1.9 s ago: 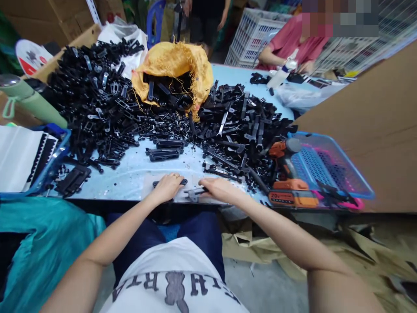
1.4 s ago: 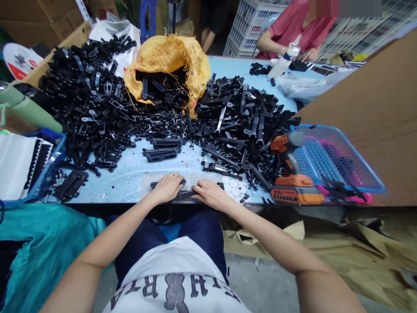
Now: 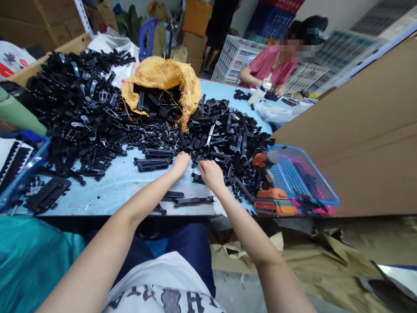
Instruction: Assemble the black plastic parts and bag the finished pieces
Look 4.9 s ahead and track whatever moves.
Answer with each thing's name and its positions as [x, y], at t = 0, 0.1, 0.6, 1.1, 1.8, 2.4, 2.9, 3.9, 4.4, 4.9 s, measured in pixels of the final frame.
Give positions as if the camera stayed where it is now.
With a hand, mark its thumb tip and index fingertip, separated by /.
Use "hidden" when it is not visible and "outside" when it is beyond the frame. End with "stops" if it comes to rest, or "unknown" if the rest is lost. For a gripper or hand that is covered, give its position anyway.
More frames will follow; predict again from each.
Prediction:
black hinged plastic piece: [169, 197] [169, 197] [169, 197] [169, 197] [165, 196] [156, 197] [154, 194] [174, 209] [150, 176] [150, 176]
black forked plastic arm: [194, 202] [194, 202] [194, 202] [194, 202] [194, 202] [195, 201] [195, 201] [183, 213] [151, 170] [151, 170]
left hand: [186, 157]/[188, 157] [184, 161]/[185, 161] [150, 188]/[149, 188] [150, 191]/[151, 191] [154, 192]/[156, 186] [162, 203]/[157, 207] [159, 202]/[156, 205] [173, 203]/[171, 192] [152, 149]/[152, 145] [155, 149]/[153, 148]
right hand: [199, 166]/[199, 166] [198, 155]/[198, 155] [192, 148]/[192, 148] [181, 181]/[185, 184] [182, 199]/[180, 195] [156, 201]/[149, 189] [158, 203]/[153, 193] [159, 185]/[152, 179] [156, 118]/[161, 120] [155, 116]/[159, 118]

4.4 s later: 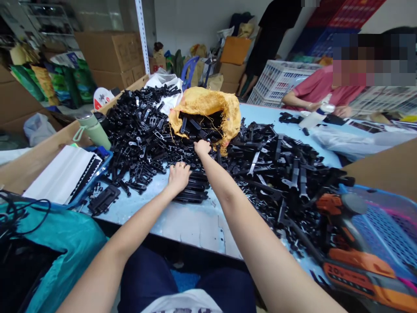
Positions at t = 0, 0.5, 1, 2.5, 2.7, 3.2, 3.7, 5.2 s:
black plastic bar: hidden [185, 170] [192, 216] [189, 218] [192, 222] [203, 225] [198, 225] [212, 270]
black notched plastic bar: hidden hidden [201, 141] [211, 221] [216, 222] [213, 225] [212, 234] [226, 264]
left hand: [191, 173]/[190, 168] [194, 174]/[192, 173] [193, 219]/[193, 220] [190, 220]/[192, 210] [195, 224]/[197, 214] [206, 226]/[209, 213] [205, 232]/[211, 220] [213, 270]/[217, 259]
right hand: [195, 142]/[199, 144] [194, 140]/[197, 143] [193, 146]/[198, 144] [206, 227]/[215, 207] [211, 226]/[214, 212] [214, 230]/[209, 212] [241, 199]/[248, 193] [234, 291]/[220, 264]

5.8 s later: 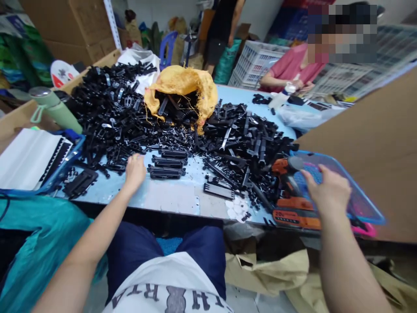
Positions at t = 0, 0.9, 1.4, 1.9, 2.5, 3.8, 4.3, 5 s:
black plastic bar: [183, 207] [182, 191] [184, 187] [180, 181] [173, 195] [166, 193] [171, 205] [167, 191]
black notched plastic bar: [197, 202] [197, 188] [191, 186] [185, 182] [185, 204] [185, 199] [184, 194] [184, 192]
black forked plastic arm: hidden hidden hidden hidden [217, 180] [202, 204] [205, 202] [205, 202]
left hand: [144, 162]/[145, 156] [185, 191]/[188, 185] [182, 190]/[185, 181] [176, 186]/[179, 174] [175, 198]/[186, 197] [193, 206]/[191, 192] [205, 172]/[208, 165] [192, 189]/[195, 183]
right hand: [298, 167]/[314, 165] [195, 190]/[195, 180] [193, 189]/[188, 177] [185, 188]/[183, 173] [221, 185]/[224, 181] [195, 203]/[200, 201] [254, 125]/[274, 100] [220, 90]/[226, 64]

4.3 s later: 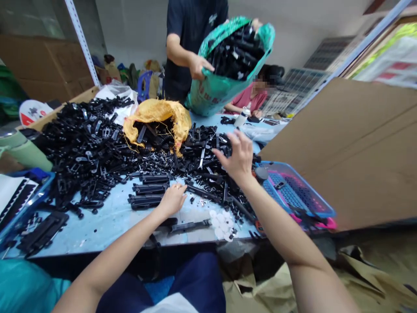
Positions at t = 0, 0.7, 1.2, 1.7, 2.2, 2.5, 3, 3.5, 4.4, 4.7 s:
black plastic bar: [154, 238] [148, 222] [151, 225] [150, 237] stops
black notched plastic bar: [166, 223] [166, 220] [166, 218] [162, 222] [159, 222] stops
black forked plastic arm: [190, 227] [190, 227] [190, 227] [190, 227] [190, 227] [190, 227] [190, 227] [190, 227] [178, 229] [180, 235]
left hand: [185, 196]/[188, 187] [174, 215]/[177, 208] [163, 212]/[167, 206] [154, 224]/[157, 216] [154, 205]/[155, 197] [155, 182]/[154, 178] [164, 165]/[165, 164] [160, 162]/[160, 160] [142, 220]/[142, 213] [142, 221]/[144, 214]
right hand: [216, 150]/[225, 130] [189, 120]/[190, 101] [203, 120]/[211, 108] [220, 133]/[223, 121] [219, 156]/[218, 142] [195, 179]/[190, 170] [168, 165]/[167, 166] [171, 168]/[169, 166] [174, 221]/[174, 221] [165, 221]/[162, 215]

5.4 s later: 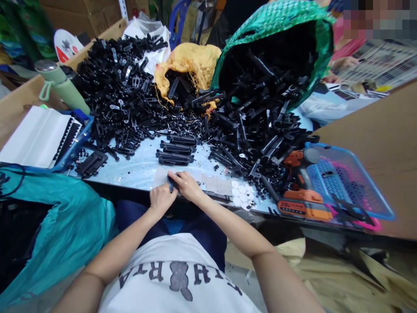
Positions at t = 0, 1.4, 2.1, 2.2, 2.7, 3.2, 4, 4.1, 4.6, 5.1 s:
black plastic bar: [171, 188] [198, 229] [174, 174] [172, 173] [172, 173] hidden hidden hidden hidden hidden
black notched plastic bar: [174, 181] [204, 226] [177, 171] [173, 170] stops
black forked plastic arm: [214, 196] [218, 241] [185, 169] [181, 168] [181, 168] hidden hidden hidden hidden hidden
black plastic bar: hidden hidden hidden hidden hidden [169, 171] [184, 180] [189, 182] [200, 180] [201, 175]
left hand: [177, 187]/[171, 191] [185, 222]/[204, 220] [174, 165]/[174, 156] [164, 154]/[162, 147] [151, 132]/[153, 133] [176, 174]/[175, 167] [188, 183]/[188, 177] [190, 181]/[193, 175] [198, 187]/[201, 176] [197, 182]/[201, 169]
right hand: [177, 182]/[167, 172] [212, 212]/[188, 205] [169, 116]/[172, 114] [165, 114]/[169, 111] [177, 102]/[177, 99] unknown

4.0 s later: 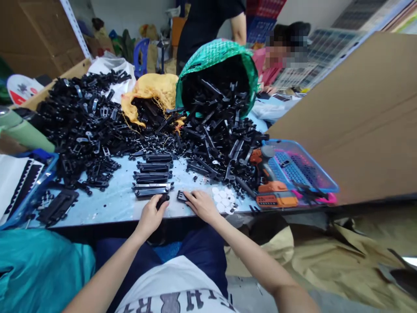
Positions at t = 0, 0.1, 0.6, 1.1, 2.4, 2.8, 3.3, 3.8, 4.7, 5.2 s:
black plastic bar: [162, 201] [167, 202] [174, 198] [173, 194] [170, 192] [168, 200] [181, 196] [182, 200] [157, 212] [155, 210]
black notched plastic bar: [184, 197] [184, 193] [182, 196] [179, 194] [176, 192] [173, 202] [170, 196] [173, 201] [172, 209] [174, 200]
black forked plastic arm: hidden hidden hidden hidden hidden hidden hidden hidden [193, 169] [187, 207]
left hand: [166, 203]/[166, 197] [167, 201]/[169, 193] [174, 206]/[175, 193] [170, 201]/[171, 187] [170, 200]/[171, 184] [164, 204]/[167, 189] [164, 194]/[170, 197] [168, 202]/[173, 207] [164, 208]/[158, 196] [171, 202]/[173, 195]
right hand: [187, 204]/[184, 193] [185, 198]/[181, 188] [184, 205]/[179, 188] [181, 204]/[178, 183] [175, 200]/[172, 182] [174, 209]/[172, 186] [181, 194]/[178, 179] [184, 200]/[180, 181] [190, 177]/[190, 171] [190, 205]/[189, 199]

